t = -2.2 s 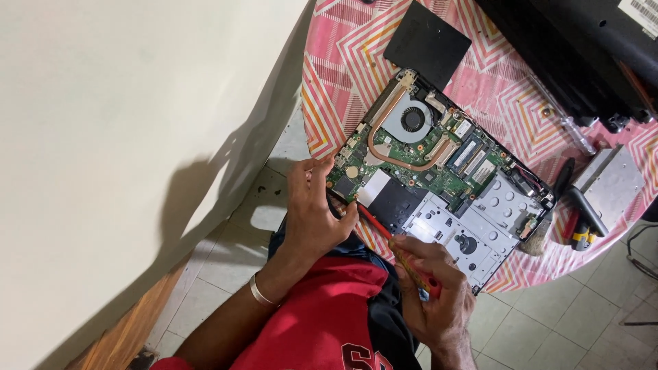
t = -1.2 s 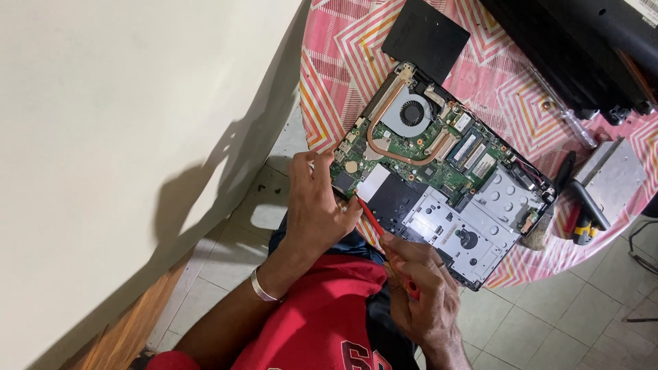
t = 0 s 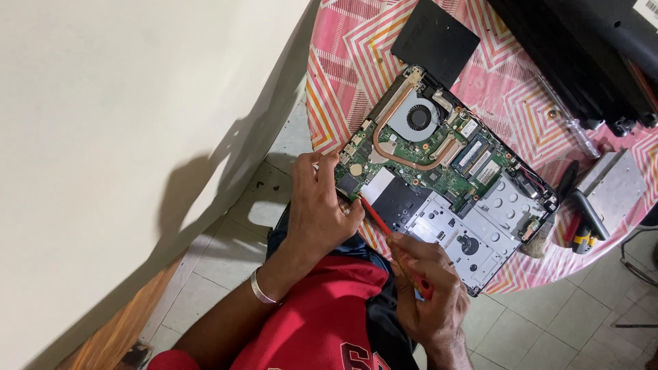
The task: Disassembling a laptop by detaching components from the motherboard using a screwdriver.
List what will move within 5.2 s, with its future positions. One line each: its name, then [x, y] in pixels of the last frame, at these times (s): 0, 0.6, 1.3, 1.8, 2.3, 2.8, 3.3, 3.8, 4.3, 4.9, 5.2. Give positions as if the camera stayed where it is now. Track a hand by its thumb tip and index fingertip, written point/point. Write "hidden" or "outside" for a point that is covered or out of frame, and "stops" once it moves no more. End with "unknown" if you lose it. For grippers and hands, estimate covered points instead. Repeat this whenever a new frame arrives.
red and yellow screwdriver: [396, 246] [398, 245] [401, 245] [398, 231] [398, 222] [400, 202] [399, 204] [399, 219] [407, 213] [408, 212] [404, 208]
left hand: [356, 198]/[340, 158] [353, 200]/[354, 196] [353, 201]/[354, 197] [354, 200]/[354, 195] [368, 205]/[372, 201] [359, 193]/[377, 191] [370, 199]/[383, 197] [379, 210]/[381, 208] [394, 208]/[405, 210] [394, 213]/[400, 206] [389, 208]/[397, 206]
right hand: [391, 263]/[416, 266] [395, 266]/[423, 268] [397, 266]/[423, 263] [389, 243]/[414, 235] [397, 245]/[416, 212] [407, 229]/[416, 191] [414, 226]/[410, 204] [405, 237]/[403, 208] [408, 221]/[405, 214] [406, 218]/[428, 205] [404, 209]/[426, 212]

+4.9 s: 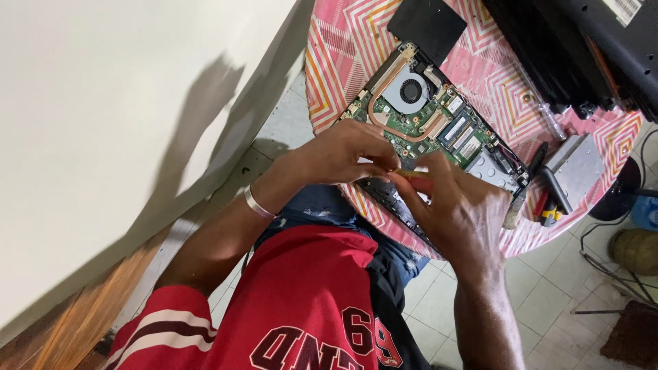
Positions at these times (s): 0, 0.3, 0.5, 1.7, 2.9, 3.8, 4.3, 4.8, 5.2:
red and yellow screwdriver: [401, 175] [397, 170] [399, 171] [378, 184] [389, 188] [374, 188] [393, 184] [383, 188] [390, 191]
left hand: [387, 177]/[394, 169] [382, 173]/[390, 171] [375, 174]/[385, 166] [340, 176]/[325, 127] [346, 178]/[328, 123] [329, 146]/[311, 130] [326, 162]/[310, 140] [328, 168]/[310, 148] [329, 170]/[309, 149]
right hand: [400, 178]/[420, 167] [399, 167]/[419, 172] [400, 183]/[417, 154] [392, 203]/[382, 184] [394, 196]/[393, 187] [397, 197]/[385, 200] [399, 187]/[410, 183] [394, 198]/[393, 188] [401, 207]/[392, 186]

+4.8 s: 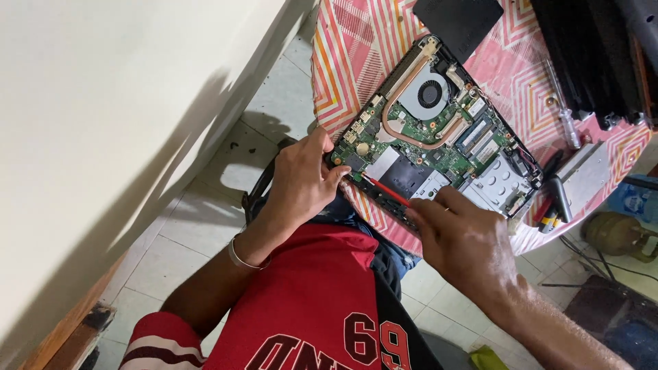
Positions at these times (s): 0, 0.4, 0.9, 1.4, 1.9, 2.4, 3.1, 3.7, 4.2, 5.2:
red and yellow screwdriver: [407, 203] [415, 208] [408, 200] [430, 201] [425, 198] [423, 199] [468, 206] [437, 189] [468, 220] [443, 204]
left hand: [347, 172]/[330, 151] [347, 173]/[328, 151] [350, 174]/[333, 154] [403, 215]/[437, 199] [409, 206]/[420, 198] [411, 207]/[433, 188] [374, 184]/[364, 140] [369, 180]/[366, 133] [345, 161]/[351, 123] [379, 167]/[393, 154]
right hand: [418, 216]/[418, 205] [425, 227]/[417, 203] [420, 208]/[423, 212] [435, 206]/[430, 184] [427, 202]/[450, 191] [447, 206]/[441, 194] [473, 219]/[490, 216] [442, 201]/[440, 179] [472, 226]/[515, 222] [444, 219]/[477, 216]

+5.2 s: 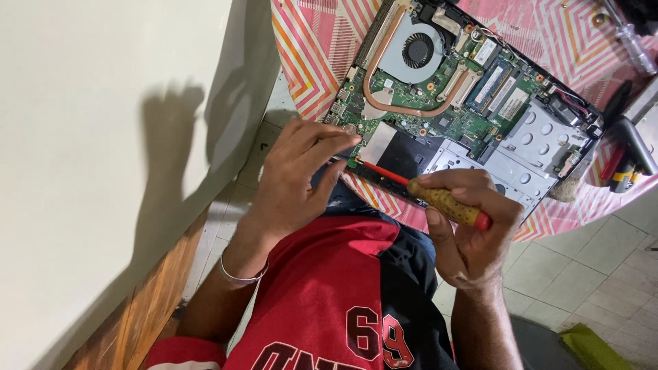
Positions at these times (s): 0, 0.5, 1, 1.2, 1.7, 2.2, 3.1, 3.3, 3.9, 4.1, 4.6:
red and yellow screwdriver: [422, 190] [433, 191] [431, 188] [419, 190] [431, 183] [421, 181] [404, 194] [418, 181] [430, 179] [445, 181] [463, 181]
left hand: [343, 160]/[355, 143] [411, 191]/[423, 182] [425, 203]/[437, 188] [403, 205]/[428, 193] [421, 198]/[422, 185] [423, 201]/[433, 183] [400, 187]/[405, 188] [415, 191]/[429, 166] [426, 188]/[433, 168] [430, 185]/[460, 145] [360, 164]/[378, 158]
right hand: [429, 207]/[464, 199] [438, 208]/[446, 200] [447, 203]/[448, 192] [425, 217]/[425, 216] [447, 198]/[454, 198] [455, 227]/[433, 234] [437, 227]/[413, 220] [416, 206]/[440, 190] [441, 204]/[462, 208] [466, 218]/[471, 211] [476, 187]/[502, 163]

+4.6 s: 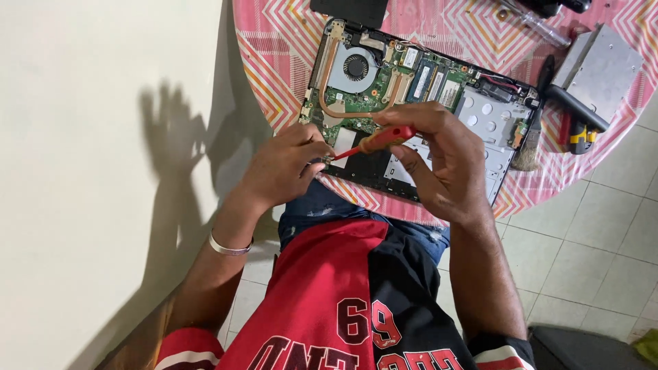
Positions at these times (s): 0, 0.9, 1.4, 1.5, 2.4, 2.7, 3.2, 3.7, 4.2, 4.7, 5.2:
red and yellow screwdriver: [370, 145] [417, 153] [411, 149] [411, 149] [410, 151] [405, 155] [411, 164] [450, 165] [432, 159] stops
left hand: [319, 165]/[330, 156] [326, 165]/[328, 169] [326, 167]/[328, 172] [328, 166]/[330, 169] [323, 166]/[318, 154] [328, 173]/[317, 162] [343, 174]/[331, 164] [313, 161]/[300, 151] [299, 176]/[258, 139] [302, 169]/[261, 139] [299, 143]/[297, 127]
right hand: [386, 149]/[388, 121] [465, 156]/[482, 141] [464, 156]/[477, 140] [465, 156]/[477, 140] [466, 162]/[482, 145] [459, 165]/[476, 148] [463, 163]/[476, 150] [493, 154]/[486, 146] [397, 151]/[413, 138] [333, 144]/[336, 140] [332, 141]/[336, 144]

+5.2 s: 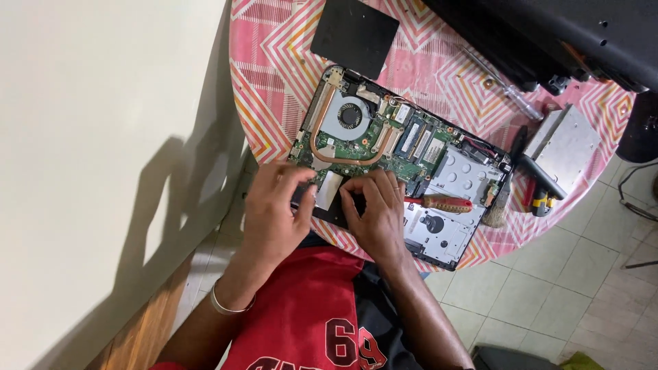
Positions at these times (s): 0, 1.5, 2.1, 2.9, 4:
left hand: [316, 187]/[316, 174] [366, 19]/outside [396, 212]/[398, 209] [369, 143]/[377, 143] [378, 139]/[378, 138]
right hand: [343, 186]/[346, 189] [391, 204]/[398, 203] [398, 209]/[404, 207] [469, 226]/[477, 215] [473, 224]/[486, 210]

